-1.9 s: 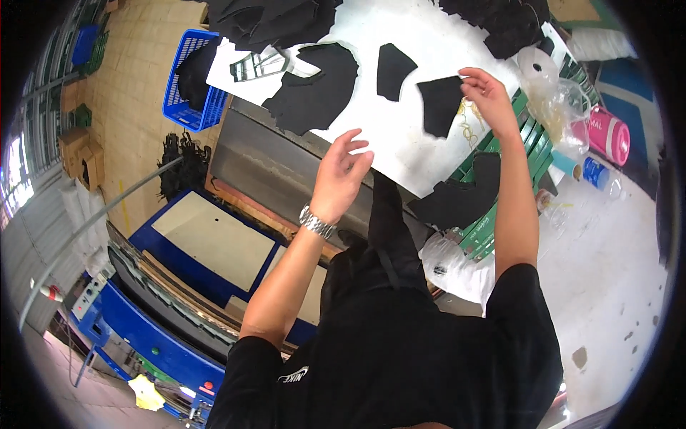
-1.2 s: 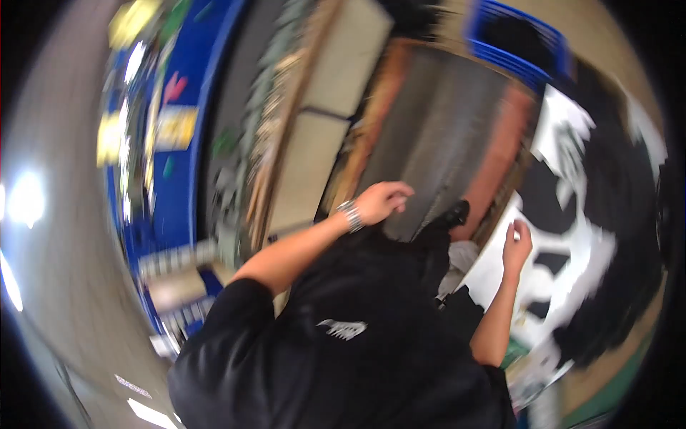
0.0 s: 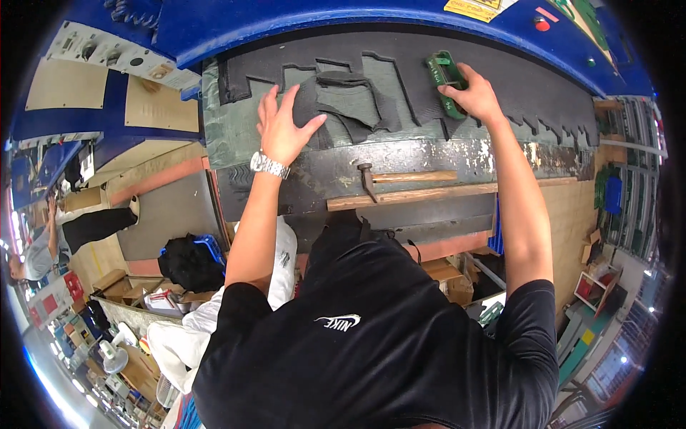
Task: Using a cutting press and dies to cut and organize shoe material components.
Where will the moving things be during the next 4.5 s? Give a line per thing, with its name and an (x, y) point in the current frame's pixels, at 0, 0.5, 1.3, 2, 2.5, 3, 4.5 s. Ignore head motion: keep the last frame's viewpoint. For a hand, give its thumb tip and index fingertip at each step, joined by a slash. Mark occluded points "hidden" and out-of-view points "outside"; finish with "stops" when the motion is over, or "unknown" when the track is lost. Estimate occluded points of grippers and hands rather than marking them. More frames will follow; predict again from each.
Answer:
green metal cutting die: (446, 84) (461, 129) (465, 159) (459, 171) (429, 163) (403, 160) hidden
black fabric offcut scrap: (345, 102) (345, 102) (345, 102) (345, 102) (348, 106) (303, 135) (182, 344)
left hand: (323, 120)/(297, 89) (337, 127)/(315, 86) unknown
right hand: (442, 87)/(458, 64) (466, 97)/(456, 121) (463, 115)/(437, 168) (460, 134)/(438, 178) (448, 188)/(440, 146) (431, 182)/(418, 144) (179, 311)/(160, 315)

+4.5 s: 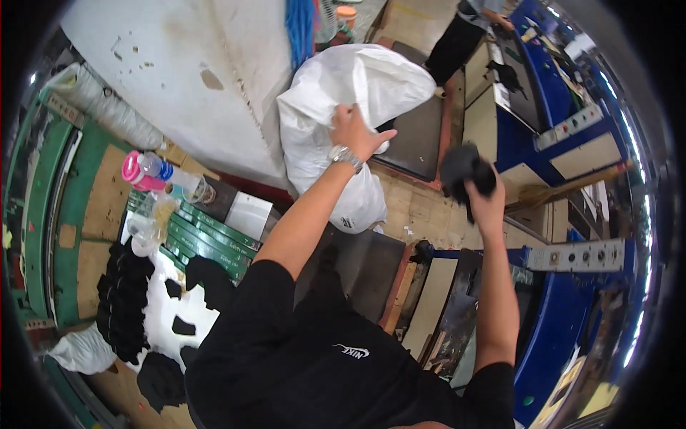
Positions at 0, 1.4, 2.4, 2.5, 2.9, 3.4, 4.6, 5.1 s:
left hand: (383, 132)/(355, 113) (269, 360)/(267, 358) (219, 378)/(218, 376) (217, 374)/(216, 372) (210, 361)/(208, 360) (214, 359)/(210, 358) (219, 289)/(211, 284) (220, 282)/(212, 278)
right hand: (466, 182)/(474, 158) (367, 163)/(368, 154) (196, 330)/(194, 319) (200, 337)/(200, 326) (200, 341)/(197, 335) (199, 348)/(193, 344) (213, 271)/(197, 255) (206, 260)/(203, 242)

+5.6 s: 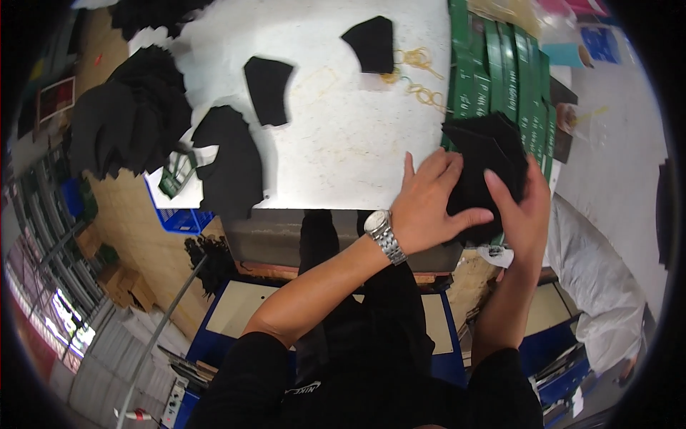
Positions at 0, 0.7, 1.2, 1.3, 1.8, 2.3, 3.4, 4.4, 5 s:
stack of curved black shoe panels: (486, 172) (346, 159) (322, 172) (315, 179) (299, 218) (314, 217) (316, 164) (325, 161) (327, 161)
left hand: (477, 217)/(455, 165) (353, 188)/(353, 182) (384, 265)/(305, 157) (376, 266)/(307, 151) (271, 220)/(339, 175) (296, 238)/(357, 178) (311, 204)/(290, 190) (305, 175)/(293, 168) (311, 180)/(298, 175)
right hand: (489, 175)/(501, 154) (367, 213)/(387, 169) (330, 236)/(359, 184) (327, 246)/(349, 188) (336, 180)/(322, 146) (343, 190)/(326, 153) (350, 122)/(353, 102) (353, 115)/(362, 112) (354, 112)/(359, 108)

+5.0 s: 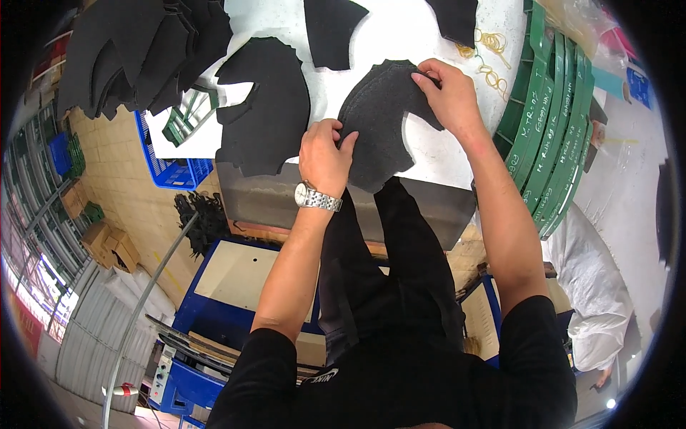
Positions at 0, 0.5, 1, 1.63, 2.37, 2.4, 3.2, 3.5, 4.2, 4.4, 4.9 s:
left hand: (353, 138)/(338, 130) (361, 145)/(345, 134) (368, 139)/(353, 127) (361, 134)/(351, 138) (371, 149)/(361, 139) (371, 148)/(363, 137) (367, 167)/(369, 166) (369, 168)/(354, 190) (365, 165)/(362, 188) (354, 169)/(347, 176) (380, 121)/(362, 96)
right hand: (417, 75)/(419, 73) (415, 80)/(418, 76) (417, 79)/(421, 75) (416, 77)/(422, 75) (417, 76)/(423, 74) (418, 76)/(424, 74) (417, 77)/(420, 77) (416, 74)/(422, 75) (415, 76)/(425, 76) (420, 75)/(431, 65) (406, 80)/(409, 65)

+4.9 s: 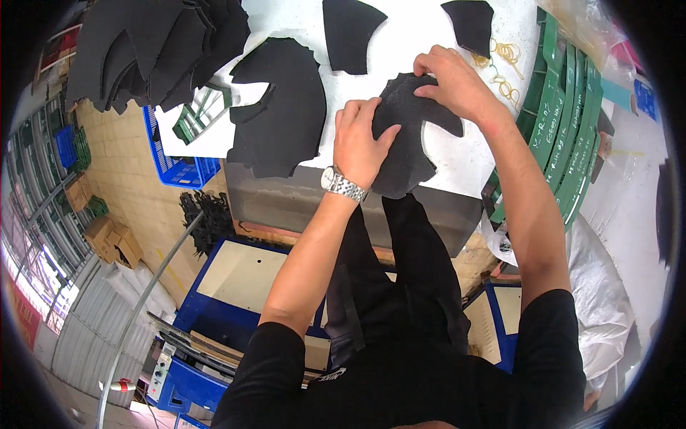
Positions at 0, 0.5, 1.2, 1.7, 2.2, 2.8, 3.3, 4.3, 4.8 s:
stack of curved black shoe panels: (403, 131) (396, 96) stops
curved dark grey shoe panel: (403, 129) (409, 142) (394, 154) (396, 139) (395, 136) (391, 135) (391, 133) (385, 286) (406, 160)
left hand: (394, 127)/(377, 102) (393, 155)/(376, 134) (374, 178)/(374, 166) (377, 165)/(377, 159) (375, 162)/(374, 161) (378, 174)/(350, 164) (369, 151)/(350, 133) (395, 149)/(425, 144) (377, 193)/(389, 176)
right hand: (420, 87)/(424, 72) (443, 132)/(457, 122) (430, 102)/(426, 92) (427, 83)/(429, 74) (427, 82)/(431, 72) (420, 84)/(421, 68) (414, 91)/(417, 81) (435, 320)/(424, 315) (434, 120)/(433, 105)

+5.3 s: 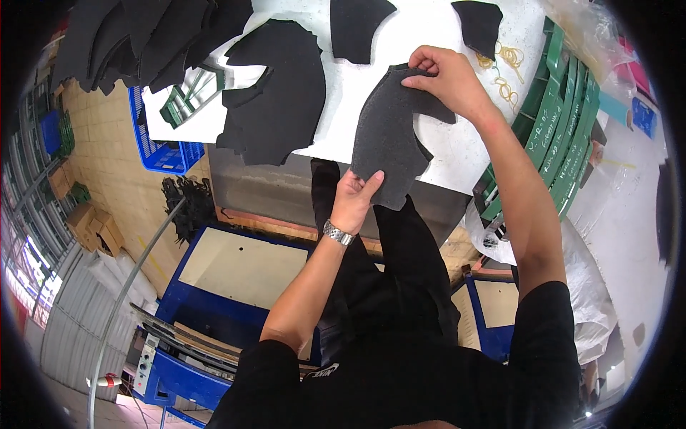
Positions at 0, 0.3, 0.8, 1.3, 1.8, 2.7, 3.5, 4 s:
curved dark grey shoe panel: (388, 131) (389, 129) (389, 128) (389, 125) (382, 133) (381, 378) (389, 373) (383, 373)
left hand: (380, 173)/(378, 162) (384, 172)/(383, 161) (384, 168)/(385, 166) (384, 173)/(373, 162) (376, 176)/(370, 169) (395, 368)/(405, 358) (409, 375)/(412, 372) (403, 368)/(406, 368)
right hand: (409, 81)/(415, 69) (406, 78)/(413, 65) (405, 74)/(411, 61) (407, 76)/(413, 53) (404, 87)/(409, 69) (368, 390)/(374, 385) (368, 377)/(365, 372) (361, 380)/(353, 379)

